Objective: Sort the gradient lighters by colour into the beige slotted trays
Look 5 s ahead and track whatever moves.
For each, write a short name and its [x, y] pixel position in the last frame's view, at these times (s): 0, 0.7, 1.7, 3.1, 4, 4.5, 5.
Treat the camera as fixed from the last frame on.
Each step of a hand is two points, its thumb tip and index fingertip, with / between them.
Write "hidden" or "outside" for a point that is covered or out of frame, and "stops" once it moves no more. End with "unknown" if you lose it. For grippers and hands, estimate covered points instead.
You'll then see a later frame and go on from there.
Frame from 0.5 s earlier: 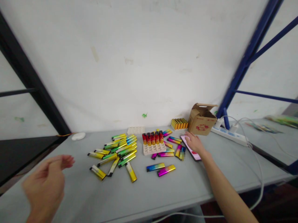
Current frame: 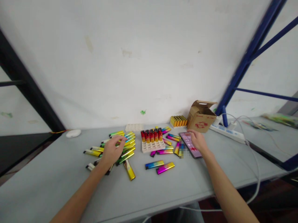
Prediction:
beige slotted tray of red-gold lighters: [153, 140] [153, 140] [153, 140] [149, 142] [146, 150] stops
red-gold gradient lighter: hidden hidden hidden hidden [151, 134] [155, 135] [158, 135]
left hand: [125, 139]/[126, 141] [126, 144]/[127, 146] [125, 143]/[126, 145] [134, 149]/[132, 139] [140, 164]/[138, 147] stops
right hand: [192, 133]/[186, 132] [196, 134]/[191, 136] [191, 138]/[191, 131] [156, 154]/[156, 135] [159, 132]/[156, 131] [156, 136]/[152, 135] [156, 137]/[154, 136]

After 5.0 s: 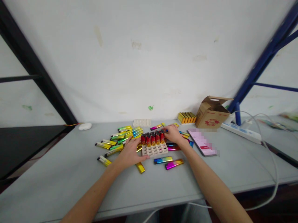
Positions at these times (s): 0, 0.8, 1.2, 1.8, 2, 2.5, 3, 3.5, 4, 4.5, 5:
beige slotted tray of red-gold lighters: [154, 144] [156, 137] [156, 130] [157, 129] [157, 130] [156, 131] stops
red-gold gradient lighter: [166, 131] [175, 121] [172, 125] [173, 127] [173, 128] [172, 130] [170, 133] [171, 143] [168, 146] [173, 142] [174, 139]
magenta-gold gradient lighter: [163, 147] [163, 147] [163, 147] [163, 147] [163, 147] [163, 147] [163, 147] [163, 148] [166, 146] [168, 144] [170, 143]
left hand: [148, 157]/[145, 141] [151, 148]/[149, 133] [147, 145]/[146, 133] [149, 132]/[150, 125] [148, 131]/[150, 126] [145, 135]/[149, 132] [147, 142]/[149, 140] [147, 140]/[149, 139] [147, 142]/[149, 142] [146, 143]/[147, 141] [145, 143]/[145, 143]
right hand: [163, 133]/[161, 132] [171, 122]/[171, 122] [172, 129]/[168, 126] unknown

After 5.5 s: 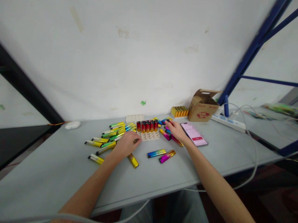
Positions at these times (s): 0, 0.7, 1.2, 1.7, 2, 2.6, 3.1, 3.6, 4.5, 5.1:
red-gold gradient lighter: [170, 123] [170, 125] [166, 127] [166, 127] [166, 126] [164, 126] [161, 127] [158, 128] [162, 128] [151, 127]
right hand: [164, 122]/[165, 127] [170, 117]/[172, 128] [164, 122]/[166, 129] [165, 121]/[166, 129] [168, 119]/[164, 127] [166, 121]/[161, 123] [161, 123]/[158, 125] [156, 129]/[155, 127] [161, 121]/[154, 126] [151, 129]/[150, 125]

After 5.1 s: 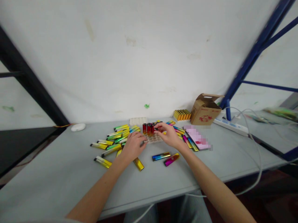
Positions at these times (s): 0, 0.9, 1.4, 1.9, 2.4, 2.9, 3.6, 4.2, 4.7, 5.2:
left hand: [145, 142]/[147, 142] [145, 143]/[146, 145] [143, 142]/[145, 144] [143, 141]/[143, 143] [143, 141]/[144, 142] [143, 140]/[144, 142] [138, 136]/[138, 138] [137, 138]/[134, 137] [134, 134]/[134, 138] [135, 136]/[135, 138]
right hand: [155, 131]/[154, 128] [148, 130]/[143, 125] [160, 140]/[162, 124] [159, 139]/[160, 125] [164, 131]/[162, 129] [166, 130]/[165, 131] [165, 132]/[165, 133] [164, 135]/[166, 135] [165, 137]/[167, 138] [166, 126]/[169, 131]

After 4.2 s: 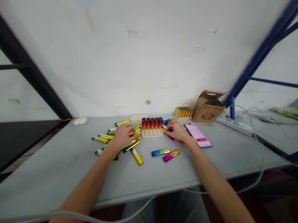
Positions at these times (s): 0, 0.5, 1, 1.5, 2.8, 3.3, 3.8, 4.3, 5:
magenta-gold gradient lighter: [169, 134] [169, 134] [168, 128] [179, 119] [173, 121] [174, 121] [176, 122] [176, 123] [174, 124]
left hand: [138, 133]/[135, 132] [135, 129]/[134, 133] [136, 131]/[135, 134] [137, 131]/[137, 134] [139, 132]/[139, 135] [139, 132]/[139, 135] [140, 132]/[139, 136] [140, 133]/[140, 137] [139, 132]/[141, 134]
right hand: [165, 131]/[167, 132] [165, 133]/[168, 134] [167, 123]/[169, 128] [178, 117]/[180, 119] [170, 117]/[167, 119] [170, 116]/[168, 121] [175, 113]/[174, 125] [173, 116]/[174, 126] [172, 117]/[171, 125]

